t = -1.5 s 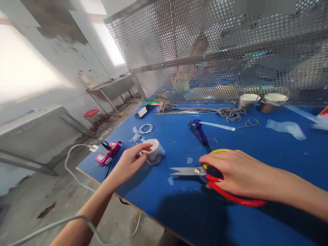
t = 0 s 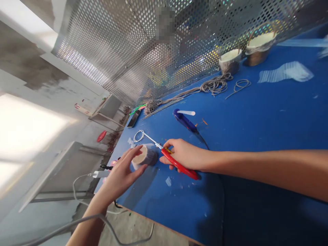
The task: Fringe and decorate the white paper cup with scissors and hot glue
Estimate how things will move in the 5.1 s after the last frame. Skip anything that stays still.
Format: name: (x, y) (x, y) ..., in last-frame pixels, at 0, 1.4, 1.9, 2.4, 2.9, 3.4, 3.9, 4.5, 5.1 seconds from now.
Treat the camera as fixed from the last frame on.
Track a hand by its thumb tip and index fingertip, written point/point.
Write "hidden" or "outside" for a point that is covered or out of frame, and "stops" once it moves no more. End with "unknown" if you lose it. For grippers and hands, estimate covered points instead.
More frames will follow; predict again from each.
twine-wrapped paper cup with white ribbon: (145, 156) (141, 173) (145, 153) (147, 156) (150, 162) (141, 157) (143, 144) stops
red and yellow handled scissors: (168, 155) (164, 168) (166, 155) (166, 154) (169, 155) (167, 152) (180, 154) stops
left hand: (145, 165)/(143, 149) (148, 154)/(151, 158) (134, 161)/(137, 152) (143, 164)/(139, 153) (135, 171)/(135, 161) (131, 160)/(134, 154) (135, 148)/(138, 141) (134, 150)/(137, 143) (134, 152)/(134, 146)
right hand: (157, 162)/(162, 155) (145, 191)/(154, 160) (149, 166)/(158, 144) (148, 168)/(158, 145) (152, 158)/(161, 151) (150, 166)/(158, 147) (168, 166)/(172, 155) (168, 165)/(173, 157) (167, 167)/(174, 158)

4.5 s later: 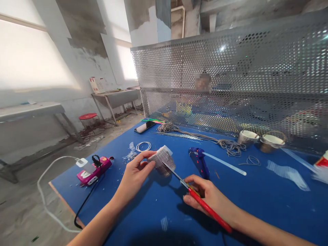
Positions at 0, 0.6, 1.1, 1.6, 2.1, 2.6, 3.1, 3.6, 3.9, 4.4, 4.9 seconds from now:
twine-wrapped paper cup with white ribbon: (164, 161) (162, 160) (162, 163) (160, 160) (160, 161) (159, 161) (160, 161) (161, 162) (166, 166) (203, 179) (210, 184)
red and yellow handled scissors: (194, 193) (196, 197) (195, 196) (193, 195) (193, 196) (192, 197) (194, 196) (192, 196) (193, 196) (237, 230) (242, 242)
left hand: (156, 162)/(158, 156) (153, 164)/(154, 158) (153, 165)/(155, 156) (150, 164)/(151, 155) (151, 165)/(152, 155) (150, 164)/(151, 155) (150, 165)/(153, 156) (151, 166)/(155, 158) (156, 169)/(159, 161) (188, 179)/(193, 169) (194, 186)/(200, 179)
right hand: (181, 200)/(183, 192) (184, 203)/(185, 195) (182, 203)/(184, 194) (181, 205)/(182, 194) (181, 205)/(183, 195) (180, 205)/(182, 197) (180, 203)/(182, 195) (179, 203)/(181, 193) (180, 204)/(182, 192) (223, 234)/(216, 210) outside/(225, 221)

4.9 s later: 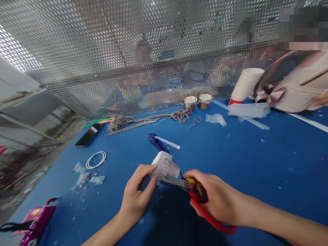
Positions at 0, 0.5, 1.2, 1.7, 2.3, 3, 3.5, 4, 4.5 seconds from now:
twine-wrapped paper cup with white ribbon: (166, 167) (165, 170) (166, 171) (165, 170) (162, 172) (161, 178) (161, 183) (159, 183) (160, 186)
red and yellow handled scissors: (196, 191) (195, 192) (196, 192) (197, 190) (200, 185) (202, 181) (198, 178) stops
left hand: (153, 178)/(156, 169) (153, 180)/(156, 168) (153, 181)/(156, 170) (153, 179)/(157, 169) (151, 177)/(158, 169) (151, 181)/(161, 173) (153, 184)/(164, 179) (152, 184)/(163, 180) (154, 189)/(164, 183)
right hand: (195, 201)/(184, 185) (185, 207)/(184, 187) (187, 207)/(185, 190) (188, 203)/(189, 190) (191, 204)/(194, 189) (197, 201)/(197, 187) (197, 197)/(194, 187) (195, 198)/(193, 189) (197, 200)/(197, 190)

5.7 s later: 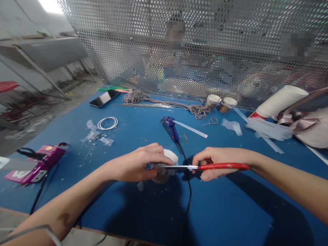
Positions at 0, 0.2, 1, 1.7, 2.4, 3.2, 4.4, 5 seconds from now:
twine-wrapped paper cup with white ribbon: (165, 166) (165, 166) (164, 167) (163, 168) (164, 168) (161, 157) (155, 142) (156, 137)
red and yellow handled scissors: (203, 167) (204, 167) (204, 167) (203, 166) (198, 166) (206, 177) (204, 164) (201, 161)
left hand: (159, 168)/(174, 168) (158, 169)/(174, 168) (158, 166)/(175, 172) (156, 165)/(166, 170) (158, 167)/(165, 176) (154, 155)/(165, 155) (145, 149)/(150, 149) (145, 143)/(149, 139)
right hand: (200, 184)/(200, 177) (199, 184)/(202, 178) (198, 186)/(204, 179) (197, 187)/(202, 178) (193, 188)/(201, 178) (206, 202)/(205, 182) (198, 171)/(193, 168) (195, 166)/(188, 165)

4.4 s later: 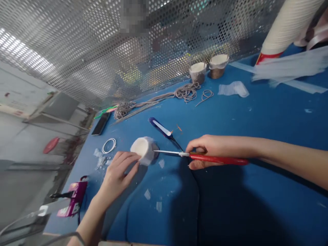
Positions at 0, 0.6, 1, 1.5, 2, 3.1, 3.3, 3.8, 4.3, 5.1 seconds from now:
twine-wrapped paper cup with white ribbon: (145, 151) (144, 145) (141, 148) (134, 150) (134, 155) (137, 157) (137, 157) (136, 164) (139, 167) (139, 164)
red and yellow handled scissors: (198, 157) (197, 153) (196, 153) (195, 158) (197, 157) (195, 172) (195, 172) (195, 179) (197, 186) (198, 191)
left hand: (137, 163)/(142, 161) (134, 158)/(138, 150) (131, 151)/(132, 152) (129, 149)/(131, 149) (120, 160)/(127, 156) (124, 164)/(124, 165) (125, 168)/(125, 166) (129, 174)/(129, 177) (128, 184)/(136, 173) (132, 177)/(133, 176)
right hand: (187, 172)/(190, 164) (185, 166)/(187, 161) (184, 167)/(189, 162) (181, 172)/(188, 164) (183, 171)/(190, 165) (184, 186)/(186, 177) (185, 192)/(185, 177) (187, 199)/(186, 185) (192, 206)/(190, 189) (191, 207)/(194, 192)

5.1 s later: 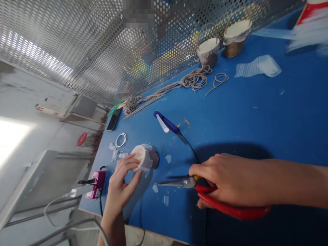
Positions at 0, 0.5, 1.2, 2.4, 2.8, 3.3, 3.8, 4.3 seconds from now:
twine-wrapped paper cup with white ribbon: (146, 158) (142, 154) (144, 149) (144, 148) (147, 151) (144, 149) (146, 151) (145, 157)
red and yellow handled scissors: (206, 189) (189, 169) (182, 165) (179, 163) (181, 159) (180, 159) (185, 160) (193, 160)
left hand: (139, 170)/(140, 169) (129, 162)/(132, 159) (132, 162)/(134, 158) (134, 161)/(136, 158) (137, 158)/(137, 153) (136, 156)/(137, 147) (138, 158)/(140, 149) (138, 163)/(143, 155)
right hand: (197, 205)/(202, 190) (178, 189)/(183, 175) (172, 182)/(176, 170) (170, 180)/(176, 168) (168, 179)/(176, 164) (165, 180)/(175, 164) (170, 182)/(181, 167) (181, 184)/(190, 168)

